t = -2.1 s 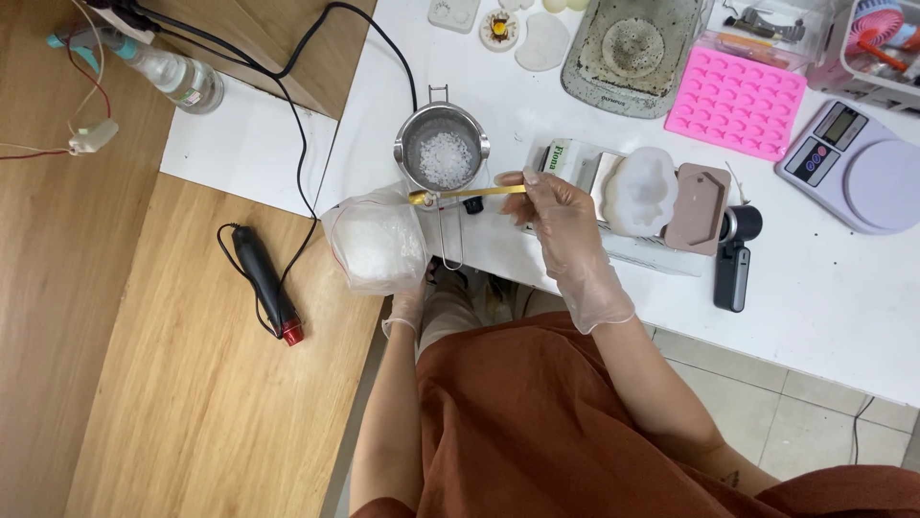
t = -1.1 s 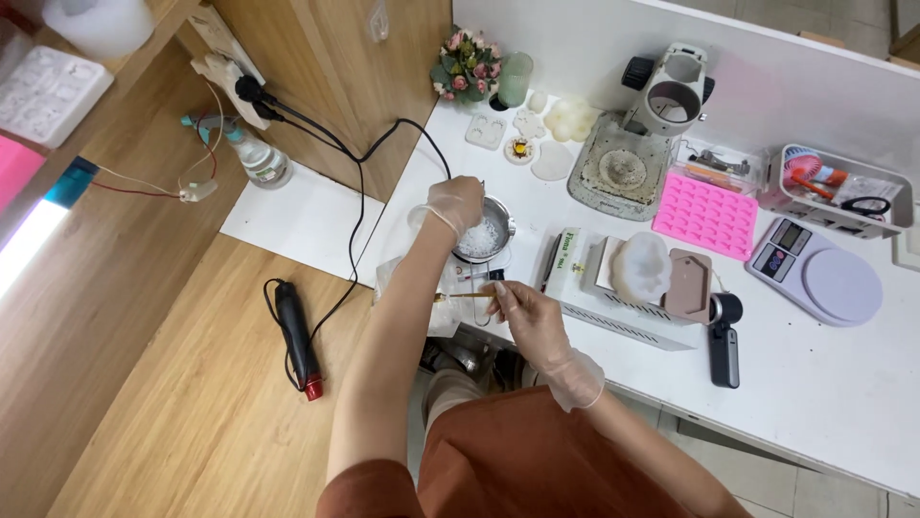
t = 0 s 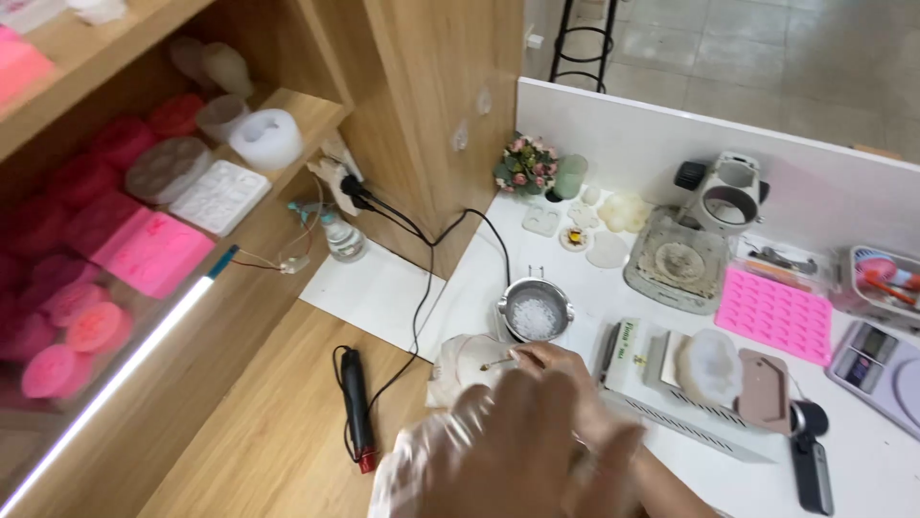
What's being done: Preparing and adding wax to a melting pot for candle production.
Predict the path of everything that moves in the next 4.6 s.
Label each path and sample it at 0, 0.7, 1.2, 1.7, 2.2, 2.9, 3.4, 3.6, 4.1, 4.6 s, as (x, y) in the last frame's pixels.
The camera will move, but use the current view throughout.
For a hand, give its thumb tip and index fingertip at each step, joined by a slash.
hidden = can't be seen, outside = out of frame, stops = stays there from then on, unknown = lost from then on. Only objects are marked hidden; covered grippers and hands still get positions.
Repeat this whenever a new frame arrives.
long gold spoon: (505, 361) (483, 378) (486, 377) (491, 370) (497, 362) (505, 351) (560, 290) (537, 307) (487, 362) (483, 365)
right hand: (521, 361)/(515, 351) (492, 379)/(487, 366) (500, 391)/(494, 379) (497, 370)/(496, 368) (517, 342)/(505, 354) (537, 325)/(524, 338) (595, 276)/(579, 285) (545, 306)/(544, 304) (495, 365)/(496, 362) (499, 345)/(489, 357)

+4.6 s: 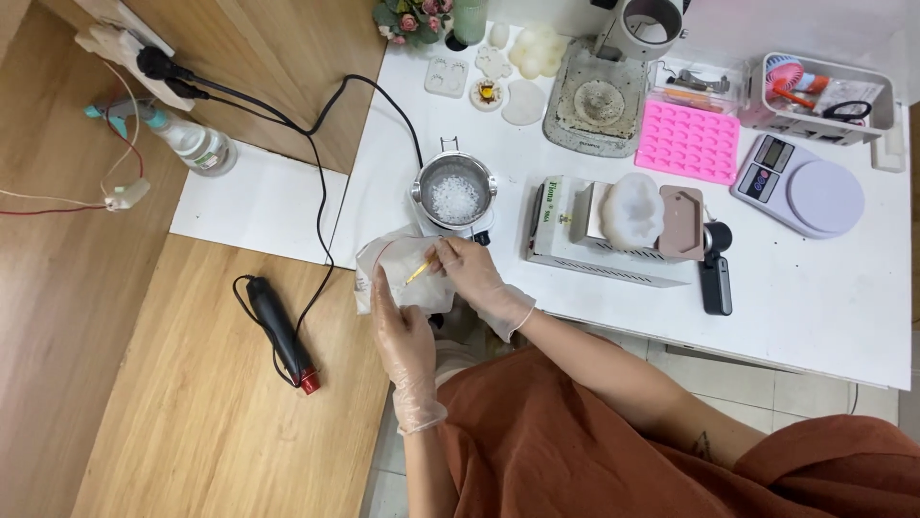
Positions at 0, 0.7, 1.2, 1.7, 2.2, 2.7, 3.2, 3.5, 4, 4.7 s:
clear zip bag of white wax: (407, 273) (414, 273) (415, 275) (415, 275) (415, 275) (415, 275) (415, 275) (415, 275) (415, 275) (349, 251)
long gold spoon: (423, 268) (467, 210) (485, 179) (476, 175) (471, 170) (474, 176) (482, 182) (486, 190) (492, 212) (471, 188)
left hand: (405, 310)/(377, 271) (415, 296)/(386, 261) (346, 233)/(337, 212) (401, 208)/(390, 210) (411, 213)/(399, 210) (415, 207)/(400, 204) (375, 171)/(390, 191) (396, 183)/(383, 196) (425, 275)/(379, 259) (278, 235)/(294, 252)
right hand: (437, 243)/(428, 257) (498, 177)/(484, 197) (500, 171)/(497, 176) (499, 175)/(497, 177) (500, 169)/(499, 173) (499, 175)/(498, 180) (506, 180)/(504, 184) (508, 189)/(504, 193) (523, 213)/(521, 218) (494, 179)/(506, 167)

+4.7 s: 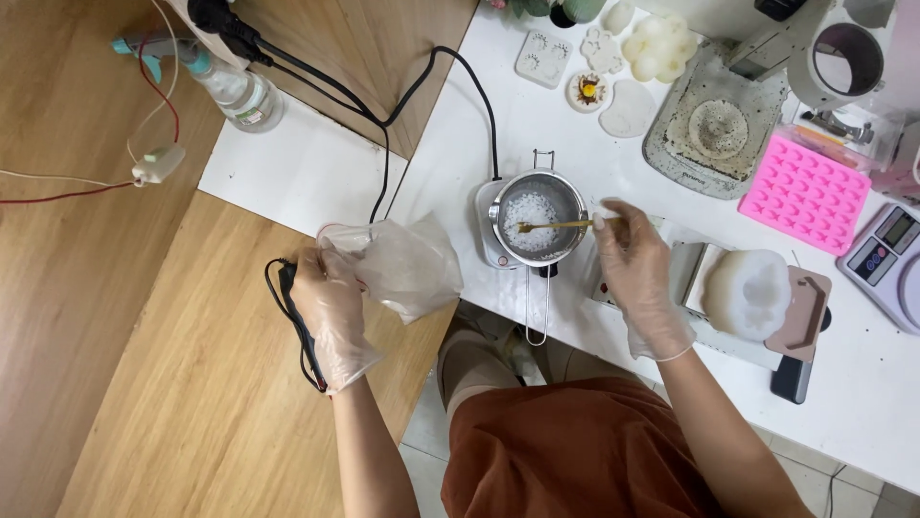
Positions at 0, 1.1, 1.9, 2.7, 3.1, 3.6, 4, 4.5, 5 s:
clear zip bag of white wax: (402, 266) (412, 276) (416, 275) (427, 277) (446, 276) (408, 313) (418, 306) (427, 323) (437, 343)
left hand: (327, 247)/(342, 267) (336, 252)/(356, 271) (343, 254)/(358, 268) (369, 266)/(352, 266) (435, 326)/(395, 299) (332, 350)/(326, 317) (426, 363)/(368, 288) (417, 359)/(400, 329) (400, 371)/(390, 366)
right hand: (596, 223)/(610, 206) (469, 186)/(465, 183) (470, 169)/(466, 167) (521, 238)/(514, 209) (449, 248)/(459, 215) (458, 249)/(440, 248) (467, 335)/(441, 245) (471, 339)/(434, 294) (485, 346)/(438, 342)

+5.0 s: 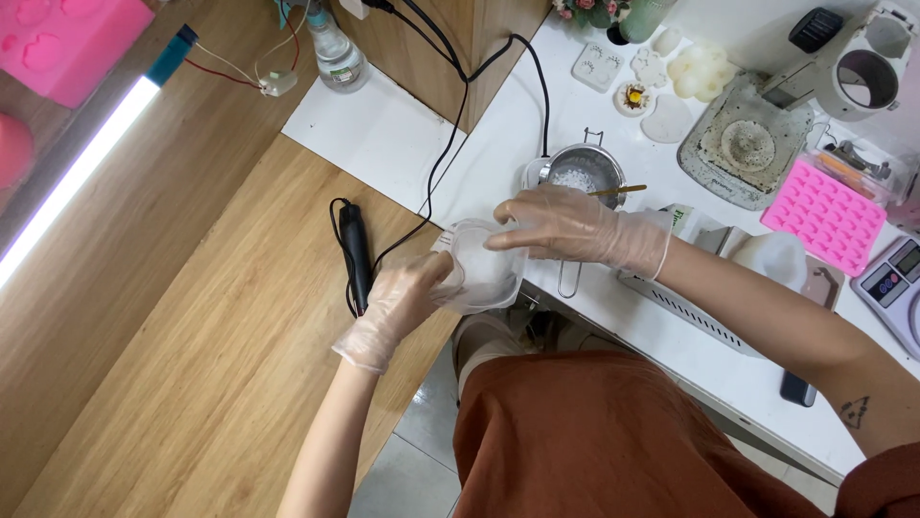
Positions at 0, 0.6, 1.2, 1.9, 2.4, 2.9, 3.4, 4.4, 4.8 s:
clear zip bag of white wax: (479, 266) (472, 260) (447, 255) (417, 250) (424, 249) (423, 251) (422, 250) (422, 259) (423, 260)
left hand: (445, 282)/(438, 274) (418, 299)/(425, 281) (396, 248)/(401, 260) (376, 242)/(343, 229) (382, 245)/(402, 254) (369, 239)/(379, 231) (356, 237)/(371, 233) (352, 236)/(355, 231) (351, 239)/(356, 232)
right hand: (525, 259)/(489, 241) (526, 248)/(517, 233) (485, 203)/(495, 204) (443, 237)/(445, 234) (453, 212)/(453, 225) (470, 196)/(464, 208) (473, 197)/(467, 207) (393, 230)/(396, 206) (386, 236)/(388, 222)

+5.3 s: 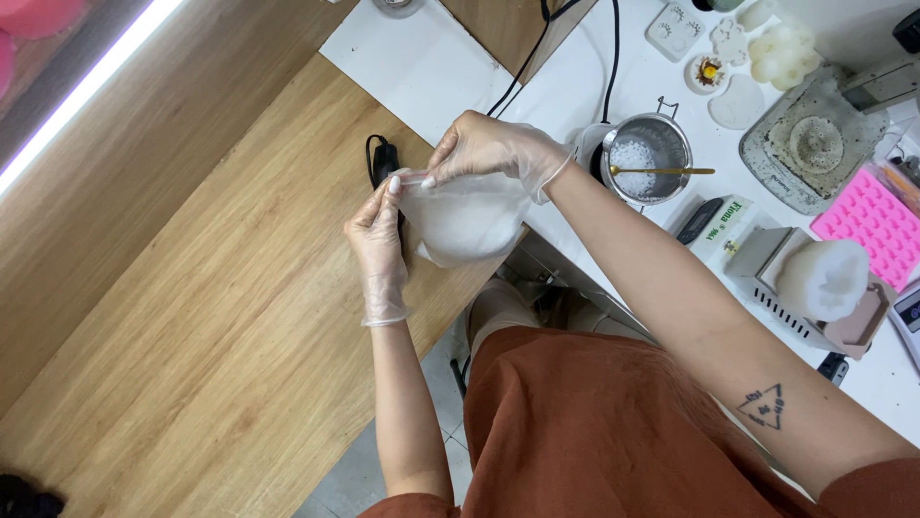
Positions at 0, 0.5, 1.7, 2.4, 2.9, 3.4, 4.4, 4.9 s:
left hand: (395, 183)/(402, 175) (401, 183)/(406, 179) (405, 189)/(412, 191) (406, 185)/(414, 189) (405, 186)/(413, 189) (404, 188)/(413, 192) (414, 188)/(420, 193) (415, 188)/(421, 193)
right hand: (432, 191)/(433, 176) (435, 192)/(436, 179) (550, 164)/(544, 156) (545, 175)/(543, 167) (534, 171)/(533, 166) (530, 172)/(531, 170) (509, 179)/(510, 171) (494, 187)/(494, 175)

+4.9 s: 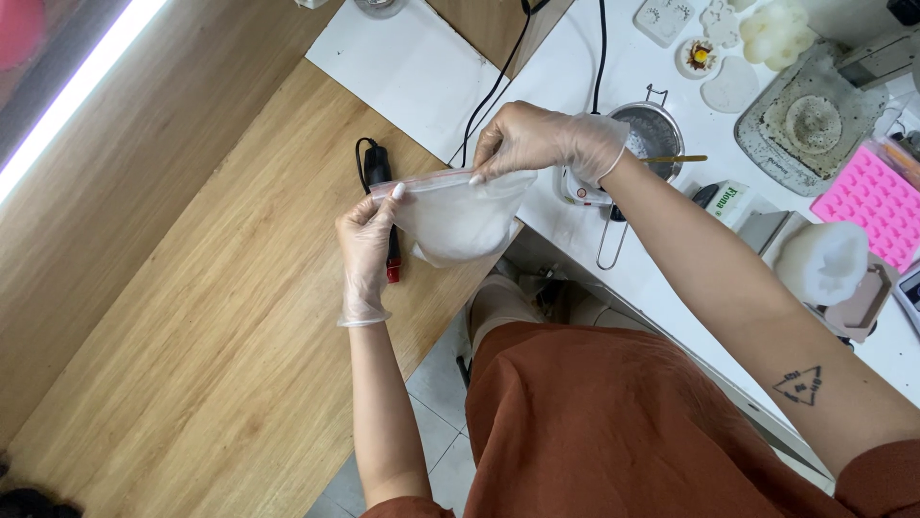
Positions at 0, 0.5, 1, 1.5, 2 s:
right hand: (478, 187)/(479, 175) (475, 188)/(479, 177) (453, 196)/(458, 183) (433, 197)/(440, 184) (428, 202)/(433, 188)

